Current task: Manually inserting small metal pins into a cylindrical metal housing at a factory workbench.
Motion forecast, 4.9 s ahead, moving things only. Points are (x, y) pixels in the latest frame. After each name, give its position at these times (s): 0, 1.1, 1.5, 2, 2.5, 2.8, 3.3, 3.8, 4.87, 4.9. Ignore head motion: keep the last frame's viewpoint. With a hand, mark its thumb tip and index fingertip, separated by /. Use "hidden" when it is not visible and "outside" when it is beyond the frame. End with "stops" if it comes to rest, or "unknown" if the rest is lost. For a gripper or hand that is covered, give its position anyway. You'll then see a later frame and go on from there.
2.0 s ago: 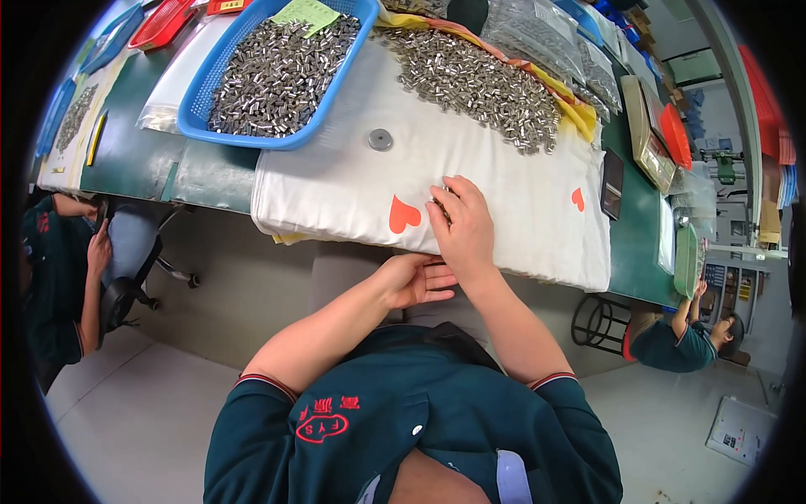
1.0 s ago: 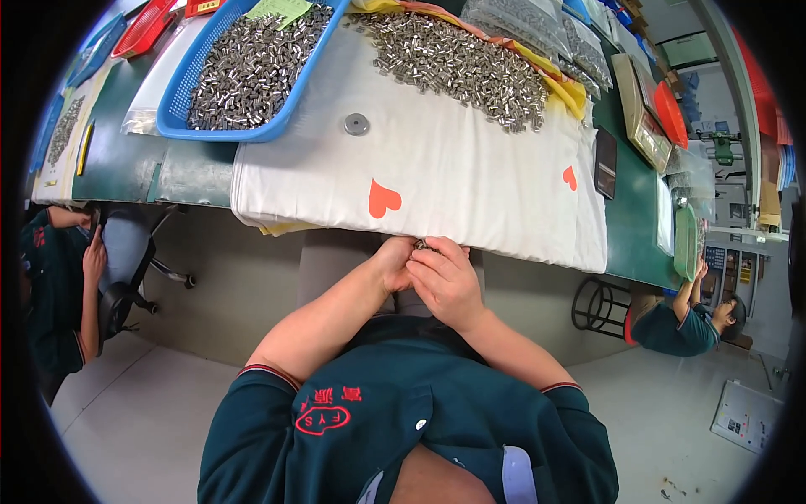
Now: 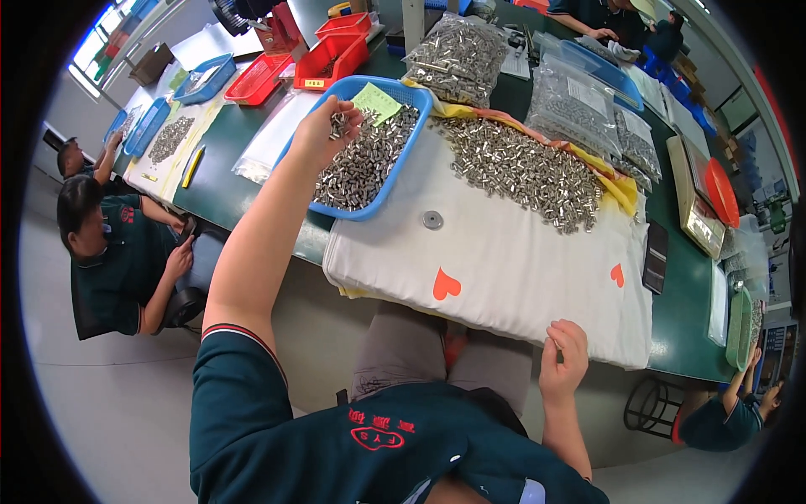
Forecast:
round metal ring housing: (432, 219) (437, 219) (434, 225) (513, 209) (508, 216) (510, 218) (517, 223) (515, 214) (513, 223) (514, 223)
left hand: (336, 97)/(351, 107) (423, 226)/(437, 214) (423, 227)/(435, 222) (509, 214)/(518, 203) (503, 226)/(511, 208) (508, 229)/(514, 213) (515, 229)/(524, 218) (512, 218)/(519, 208) (512, 231)/(521, 219) (512, 232)/(521, 220)
right hand: (552, 341)/(551, 332) (539, 298)/(539, 289) (544, 230)/(543, 225) (537, 213)/(536, 208) (520, 223)/(520, 218) (521, 229)/(523, 222) (525, 228)/(525, 219) (536, 219)/(537, 214) (525, 229)/(527, 225) (526, 229)/(526, 225)

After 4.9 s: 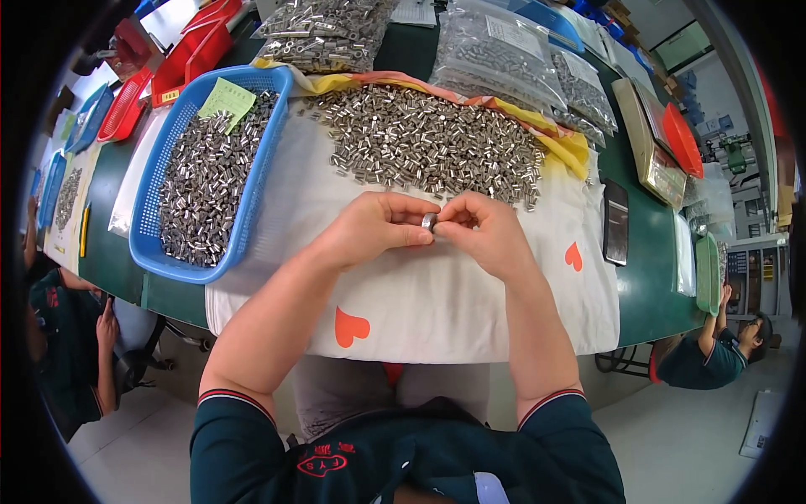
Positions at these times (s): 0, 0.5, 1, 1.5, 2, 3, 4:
left hand: (428, 235)/(439, 213) (428, 233)/(439, 212) (426, 227)/(433, 203) (430, 231)/(436, 208) (435, 252)/(442, 228) (429, 237)/(434, 210) (433, 254)/(439, 228)
right hand: (446, 225)/(446, 220) (445, 209)/(446, 203) (444, 220)/(441, 212) (449, 227)/(445, 220) (461, 207)/(456, 200) (445, 228)/(445, 222) (467, 210)/(468, 206)

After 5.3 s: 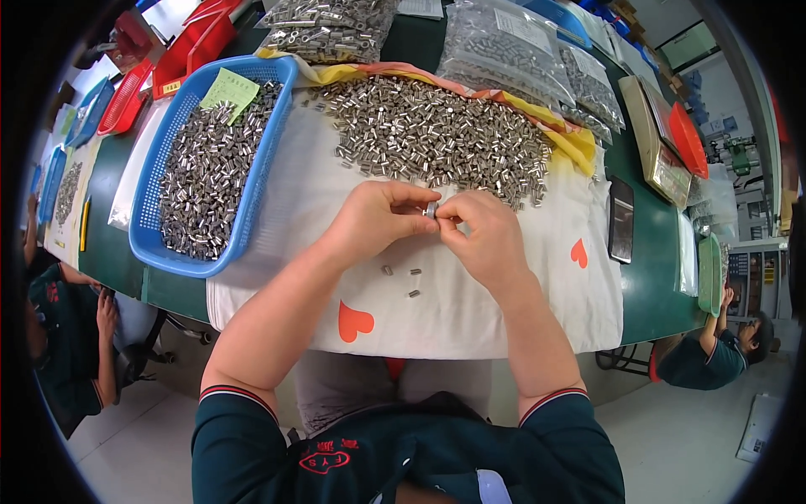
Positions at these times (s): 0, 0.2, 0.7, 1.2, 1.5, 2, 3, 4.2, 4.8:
round metal ring housing: (431, 210) (434, 217) (440, 251) (430, 203) (433, 207) (431, 210) (439, 253) (436, 239) (431, 207)
small metal pin: (437, 213) (426, 218) (417, 242) (408, 266) stops
small metal pin: hidden hidden (457, 192) (438, 204) (441, 210) (438, 212) (436, 301) stops
left hand: (431, 224)/(434, 199) (435, 231)/(438, 204) (435, 265)/(445, 238) (430, 218)/(435, 193) (433, 222)/(437, 197) (430, 224)/(436, 197) (431, 273)/(444, 245) (433, 255)/(440, 229) (429, 224)/(437, 199)
right hand: (444, 218)/(448, 212) (446, 224)/(448, 215) (465, 198)/(465, 192) (451, 211)/(447, 206) (451, 215)/(449, 208) (448, 219)/(446, 211) (438, 199)/(435, 197) (480, 204)/(479, 197) (467, 211)/(465, 209)

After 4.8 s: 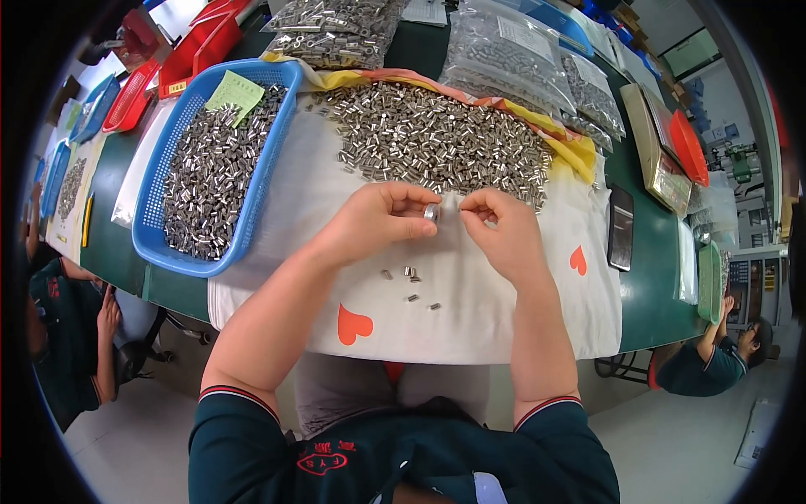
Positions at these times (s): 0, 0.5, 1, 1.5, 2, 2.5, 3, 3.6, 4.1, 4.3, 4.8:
round metal ring housing: (431, 213) (431, 216) (438, 239) (429, 217) (430, 213) (439, 239) (439, 282) (429, 206) (431, 209) (429, 207) (436, 248)
left hand: (429, 229)/(437, 204) (430, 229)/(433, 205) (433, 256)/(442, 232) (429, 231)/(436, 207) (429, 226)/(435, 201) (435, 253)/(444, 226) (428, 299)/(446, 274) (427, 220)/(433, 197) (430, 224)/(435, 199) (429, 218)/(436, 197) (432, 255)/(440, 232)
right hand: (467, 216)/(464, 215) (446, 225)/(445, 216) (481, 200)/(481, 196) (464, 207)/(463, 204) (445, 222)/(443, 212) (464, 204)/(464, 199) (443, 213)/(445, 210) (458, 210)/(451, 203) (445, 218)/(449, 213) (446, 217)/(449, 211) (500, 208)/(502, 198)

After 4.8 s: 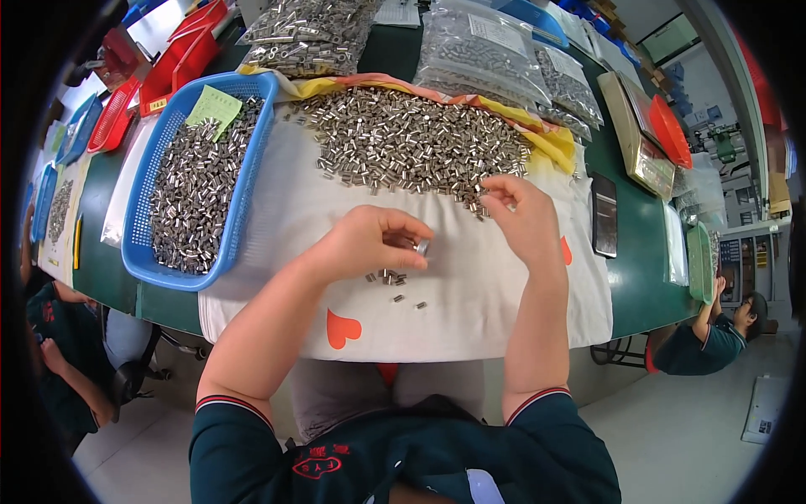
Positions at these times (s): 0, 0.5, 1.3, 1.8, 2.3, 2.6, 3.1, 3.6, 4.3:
round metal ring housing: (422, 248) (427, 306) (422, 218) (415, 223) (425, 254) (424, 260) (415, 211) (415, 213) (426, 242)
left hand: (418, 256)/(425, 232) (418, 320)/(435, 297) (418, 234)/(426, 205) (412, 238)/(414, 212) (418, 271)/(427, 244) (419, 279)/(429, 253) (414, 226)/(419, 202) (417, 230)/(421, 206) (424, 259)/(431, 235)
right hand: (483, 205)/(485, 196) (459, 201)/(463, 195) (436, 227)/(436, 219) (431, 232)/(431, 226) (453, 217)/(453, 206) (455, 206)/(453, 203) (438, 218)/(435, 212) (435, 222)/(434, 214) (450, 205)/(447, 202)

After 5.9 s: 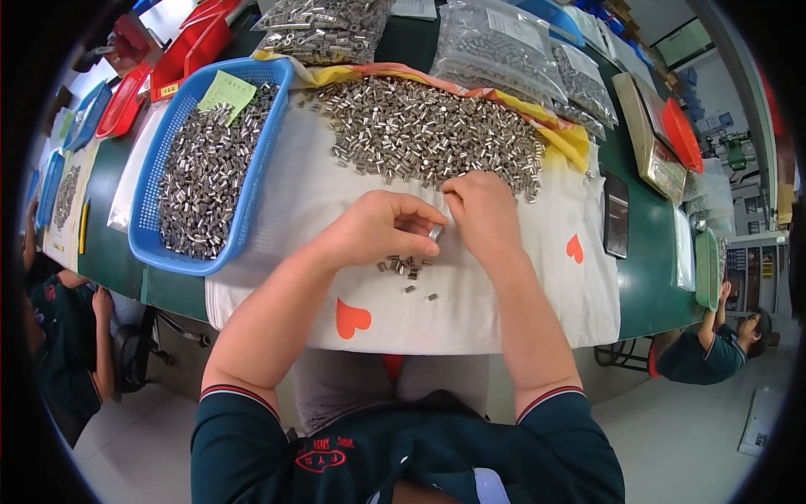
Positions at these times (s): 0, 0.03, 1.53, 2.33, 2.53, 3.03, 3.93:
round metal ring housing: (436, 233) (434, 231) (436, 242) (424, 204) (426, 216) (435, 233) (424, 217)
left hand: (432, 254)/(440, 228) (431, 250)/(438, 225) (432, 261)/(439, 235) (425, 219)/(427, 197) (427, 231)/(433, 206) (431, 253)/(439, 229) (426, 231)/(429, 206)
right hand: (452, 197)/(450, 194) (451, 196)/(449, 192) (445, 201)/(441, 198) (439, 214)/(443, 210) (442, 219)/(445, 215) (448, 197)/(447, 193) (443, 219)/(443, 209)

